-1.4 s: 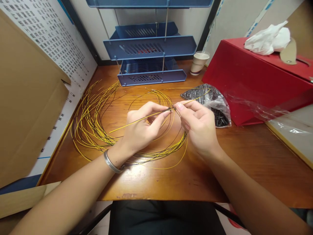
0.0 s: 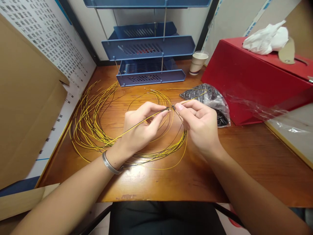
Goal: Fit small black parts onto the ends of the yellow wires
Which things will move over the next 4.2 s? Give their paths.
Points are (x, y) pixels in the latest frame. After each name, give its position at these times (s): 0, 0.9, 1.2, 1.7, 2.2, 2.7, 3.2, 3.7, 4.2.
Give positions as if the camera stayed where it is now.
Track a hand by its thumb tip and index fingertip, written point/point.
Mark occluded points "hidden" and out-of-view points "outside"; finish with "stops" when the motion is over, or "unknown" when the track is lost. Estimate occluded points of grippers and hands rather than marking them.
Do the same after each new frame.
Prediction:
left hand: (167, 114)/(165, 111) (167, 114)/(166, 111) (168, 115)/(166, 111) (169, 115)/(167, 111) (171, 112)/(165, 111) (174, 113)/(167, 114) (171, 113)/(166, 112) (173, 113)/(167, 113) (170, 111)/(166, 111)
right hand: (175, 106)/(176, 111) (174, 106)/(175, 111) (177, 104)/(179, 109) (170, 108)/(173, 114) (175, 105)/(177, 110) (169, 109)/(172, 114) (177, 104)/(179, 108) (169, 109)/(171, 112) (172, 105)/(174, 108)

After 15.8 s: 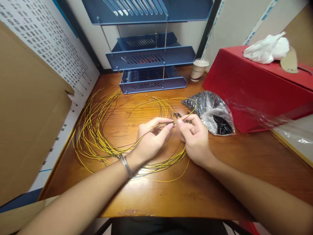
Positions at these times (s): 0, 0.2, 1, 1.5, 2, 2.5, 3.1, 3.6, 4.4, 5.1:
right hand: (177, 122)/(180, 125) (183, 119)/(185, 121) (176, 122)/(180, 126) (179, 120)/(181, 124) (180, 120)/(183, 124) (175, 122)/(177, 124) (175, 123)/(177, 125) (176, 123)/(178, 126) (175, 123)/(177, 126) (178, 121)/(179, 124)

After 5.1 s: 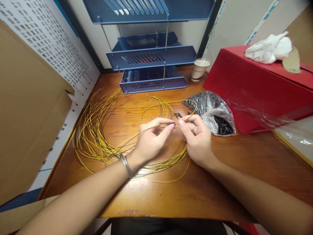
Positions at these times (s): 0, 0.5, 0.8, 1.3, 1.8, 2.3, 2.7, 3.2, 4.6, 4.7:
right hand: (179, 121)/(180, 124) (179, 121)/(181, 124) (176, 123)/(179, 127) (184, 118)/(186, 120) (181, 119)/(185, 124) (175, 123)/(178, 128) (181, 120)/(184, 124) (175, 123)/(177, 129) (186, 119)/(186, 123) (183, 121)/(183, 125)

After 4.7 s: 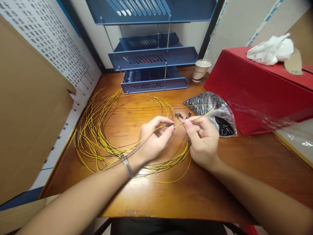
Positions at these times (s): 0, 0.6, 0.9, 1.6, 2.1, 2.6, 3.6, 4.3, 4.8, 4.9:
left hand: (174, 128)/(173, 125) (176, 131)/(178, 129) (176, 129)/(176, 130) (177, 131)/(177, 130) (176, 130)/(177, 129) (176, 130)/(176, 127) (177, 132)/(178, 129) (177, 132)/(178, 130) (176, 129)/(176, 127) (176, 130)/(176, 126)
right hand: (185, 122)/(185, 126) (181, 123)/(181, 126) (199, 112)/(196, 119) (199, 113)/(188, 114) (199, 114)/(188, 116) (195, 118)/(184, 119) (199, 120)/(188, 133) (196, 120)/(185, 129) (183, 123)/(183, 119) (182, 124)/(183, 120)

